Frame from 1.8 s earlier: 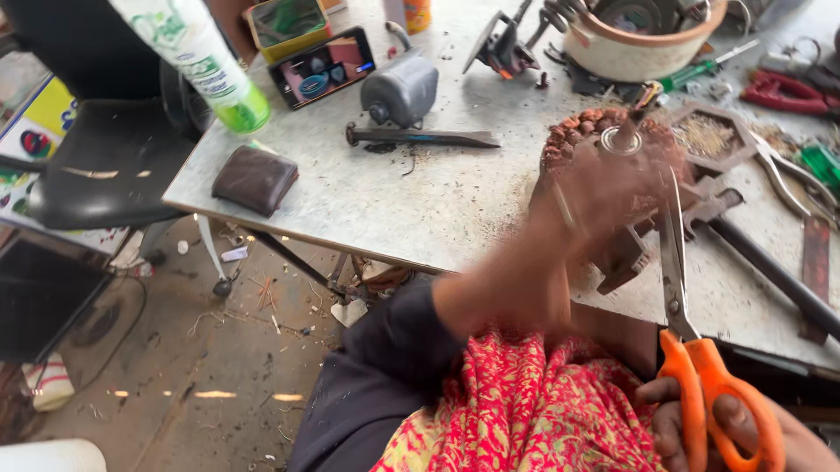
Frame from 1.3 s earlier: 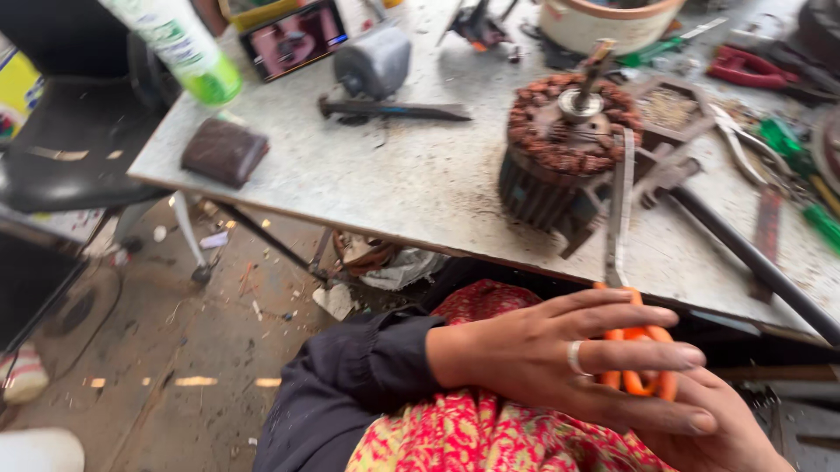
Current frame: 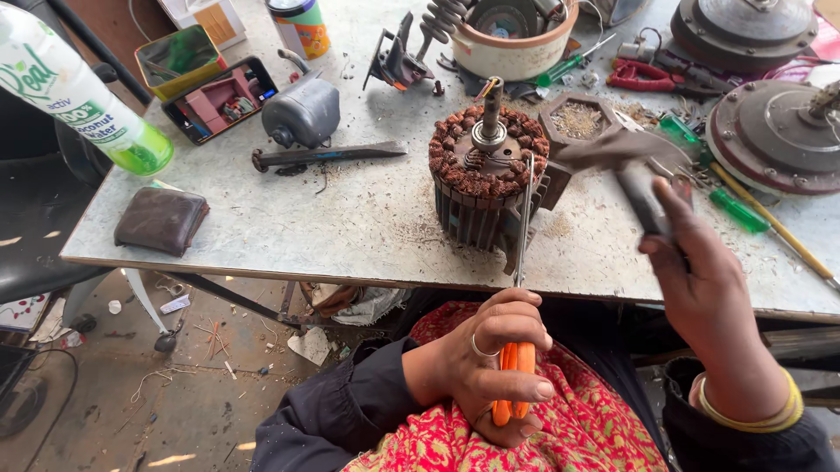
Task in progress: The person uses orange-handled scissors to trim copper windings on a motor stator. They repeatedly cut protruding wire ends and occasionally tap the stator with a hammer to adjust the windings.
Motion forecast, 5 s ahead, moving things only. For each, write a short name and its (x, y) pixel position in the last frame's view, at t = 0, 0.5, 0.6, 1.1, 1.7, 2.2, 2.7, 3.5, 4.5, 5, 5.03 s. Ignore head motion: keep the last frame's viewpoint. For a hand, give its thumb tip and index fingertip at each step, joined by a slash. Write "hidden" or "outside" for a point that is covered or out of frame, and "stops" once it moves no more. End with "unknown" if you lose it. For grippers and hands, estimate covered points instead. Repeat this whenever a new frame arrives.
orange-handled scissors: (518, 286) (515, 281) (513, 281) (513, 279) (520, 285) (518, 288) (518, 290) (512, 283) (531, 283) (620, 283) (619, 280)
claw hammer: (652, 216) (610, 219) (629, 227) (665, 267) (636, 277) (641, 274) (614, 214) (796, 283) (666, 257) stops
left hand: (538, 432)/(547, 393) (530, 427)/(540, 380) (527, 424)/(537, 375) (537, 418)/(546, 399) (560, 397)/(571, 426) (548, 428)/(554, 417) (543, 426)/(541, 419) (532, 419)/(527, 400) (582, 440)/(560, 382) (671, 444)/(719, 384) (668, 438)/(715, 371)
right hand: (659, 242)/(669, 188) (636, 256)/(634, 218) (642, 261)/(645, 216) (656, 293)/(682, 255) (635, 303)/(657, 258) (641, 301)/(656, 254) (656, 243)/(668, 186) (655, 246)/(660, 192) (641, 284)/(635, 260) (639, 358)/(617, 328) (640, 356)/(619, 329)

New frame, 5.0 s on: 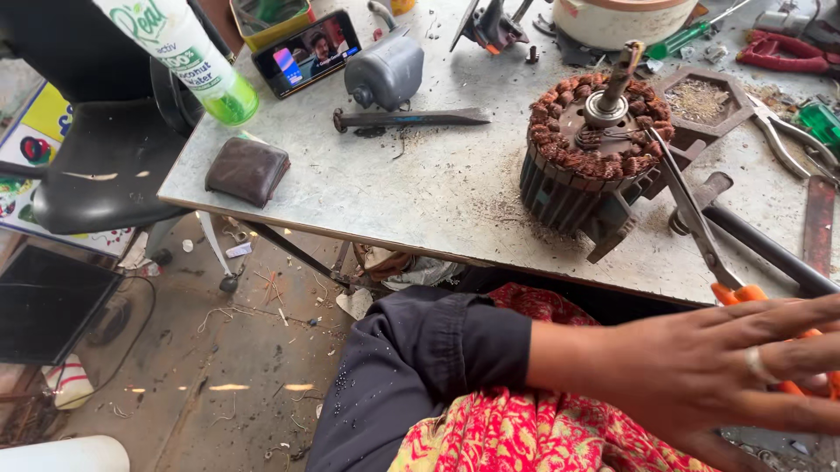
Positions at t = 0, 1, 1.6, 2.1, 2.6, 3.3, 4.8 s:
orange-handled scissors: (726, 279) (665, 288) (669, 291) (696, 296) (685, 320) (669, 305) (624, 286)
motor stator with copper windings: (593, 155) (576, 151) (583, 149) (578, 153) (586, 156) (587, 157) (593, 146)
left hand: (769, 465)/outside (665, 80)/(641, 71) (682, 78)/(661, 70) (648, 64)/(626, 81) (670, 80)/(645, 78) (685, 89)/(657, 101) (610, 435)/(645, 436)
right hand: (733, 366)/(708, 332) (675, 351)/(659, 347) (705, 363)/(661, 356) (803, 362)/(709, 370) (769, 397)/(693, 397) (718, 380)/(648, 368) (680, 348)/(670, 301)

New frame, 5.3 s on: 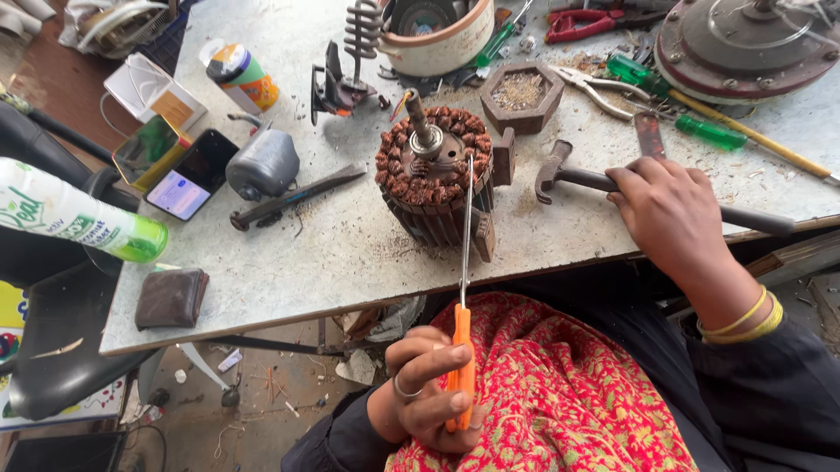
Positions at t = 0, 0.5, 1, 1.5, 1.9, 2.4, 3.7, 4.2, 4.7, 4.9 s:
orange-handled scissors: (463, 295) (478, 291) (498, 290) (540, 263) (548, 247) (557, 255) (553, 273) (604, 304) (569, 280) (575, 268)
claw hammer: (652, 194) (662, 207) stops
motor stator with copper windings: (436, 174) (436, 174) (436, 174) (436, 174) (436, 174) (435, 187) (428, 189) (439, 164) stops
left hand: (480, 411)/(464, 396) (510, 410)/(502, 393) (541, 444)/(553, 383) (594, 386)/(604, 331) (570, 344)/(578, 289) (466, 159)/(457, 83) (461, 132)/(468, 131) (462, 112)/(473, 100) stops
right hand: (612, 199)/(611, 174) (620, 198)/(616, 165) (546, 332)/(539, 335) (577, 321)/(562, 335) (586, 303)/(567, 322) (596, 280)/(573, 305) (603, 278)/(570, 320) (666, 356)/(619, 371) (569, 349)/(594, 331) (580, 327)/(613, 315)

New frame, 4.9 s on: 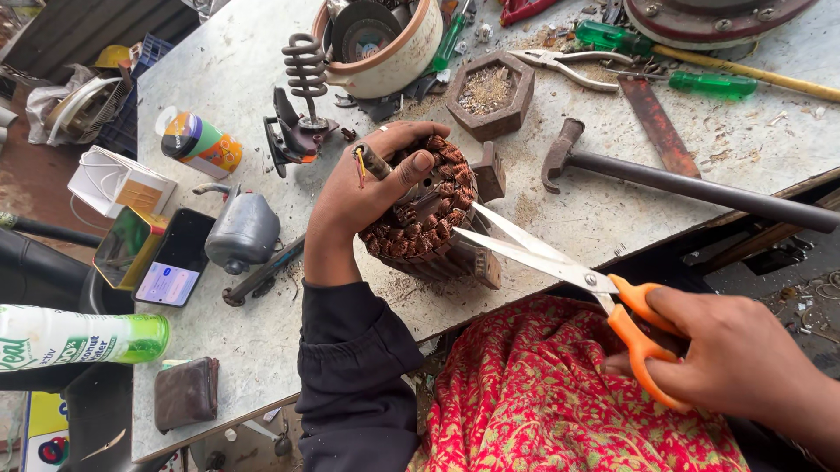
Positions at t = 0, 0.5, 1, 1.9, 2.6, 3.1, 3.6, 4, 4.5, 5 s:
orange-handled scissors: (597, 283) (580, 295) (583, 295) (615, 254) (598, 270) (588, 275) (506, 331) (431, 394) (410, 401) (399, 391)
motor stator with copper windings: (423, 214) (423, 215) (424, 211) (414, 224) (406, 246) (365, 296) (365, 296) (365, 296) (383, 296) (397, 280)
left hand: (432, 159)/(440, 133) (430, 159)/(438, 135) (429, 153)/(436, 129) (441, 157)/(442, 138) (446, 184)/(456, 152) (451, 245)/(347, 154) outside outside outside outside
right hand: (619, 351)/(652, 328) (634, 354)/(606, 342) (654, 345)/(621, 359) (666, 256)/(651, 315) (601, 265)/(591, 301) (596, 292)/(577, 313) (574, 363)/(550, 360) (522, 224)/(504, 189) (378, 198)/(357, 180) (369, 197)/(364, 181)

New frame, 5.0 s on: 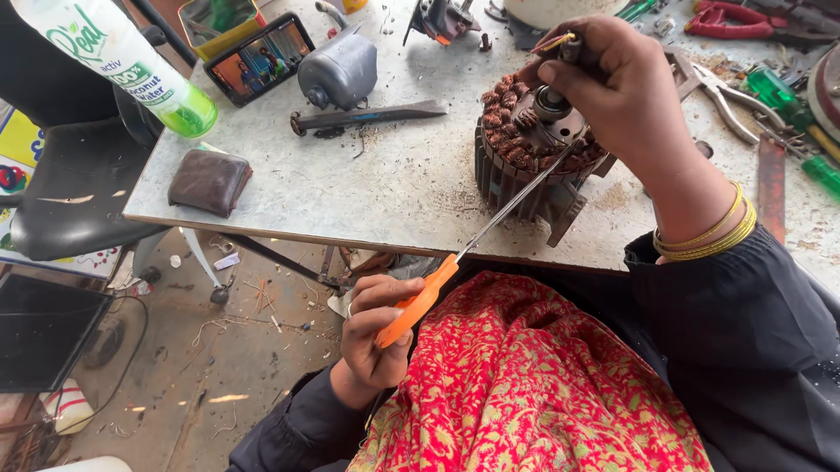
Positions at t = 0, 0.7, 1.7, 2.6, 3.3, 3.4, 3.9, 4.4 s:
orange-handled scissors: (463, 252) (485, 265) (456, 259) (454, 261) (458, 258) (459, 260) (481, 269) (622, 261)
claw hammer: (702, 151) (702, 151) (702, 151) (702, 151) (737, 185) (745, 173) (695, 206) (695, 206)
motor stator with copper windings: (538, 151) (521, 151) (521, 143) stops
left hand: (410, 327)/(401, 312) (469, 359)/(462, 348) (431, 343)/(420, 332) (417, 392)/(411, 349) (416, 388)/(412, 347) (428, 391)/(419, 350) (480, 400)/(476, 361) (622, 449)/(653, 359)
right hand: (545, 70)/(551, 52) (539, 62)/(543, 47) (536, 64)/(538, 37) (653, 141)/(682, 108) (727, 198)/(743, 183) (739, 194)/(748, 180) (642, 248)/(646, 242) (693, 355)/(656, 330)

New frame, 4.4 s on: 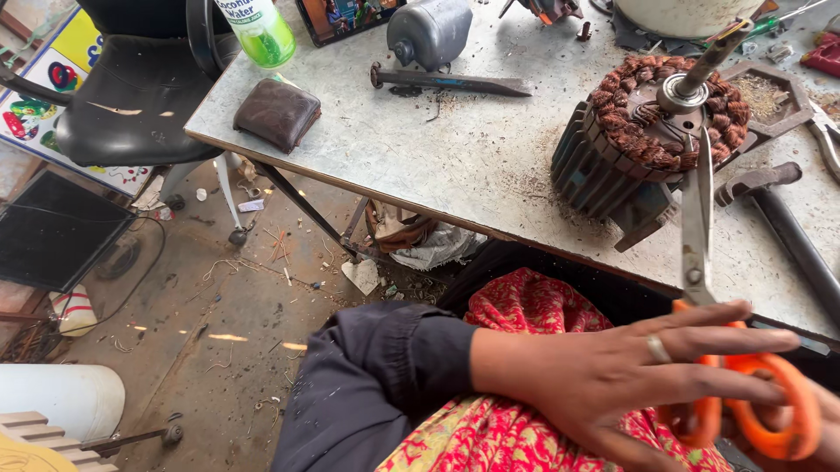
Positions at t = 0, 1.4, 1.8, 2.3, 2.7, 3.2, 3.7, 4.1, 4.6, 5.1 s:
orange-handled scissors: (696, 288) (786, 329) (782, 311) (793, 357) (766, 350) (750, 328) (721, 305) (702, 315) (700, 320) (740, 331)
motor stator with copper windings: (650, 142) (633, 154) (628, 167) (638, 167) (633, 153) (641, 149) (633, 155) (635, 157) (644, 152) (636, 157)
left hand: outside/(755, 397) (745, 101)/(709, 109) (735, 113)/(693, 106) (748, 121)/(708, 104) (730, 99)/(718, 87) (735, 100)/(726, 88) (730, 107)/(719, 102) (736, 113)/(723, 107) (746, 101)/(732, 93) (738, 112)/(714, 110)
right hand: (739, 399)/(698, 366) (819, 392)/(821, 408) (797, 373)/(793, 352) (766, 383)/(776, 368) (759, 415)/(786, 408) (754, 426)/(786, 397) (691, 355)/(748, 366) (670, 369)/(683, 346) (689, 381)/(690, 362) (790, 398)/(715, 391)

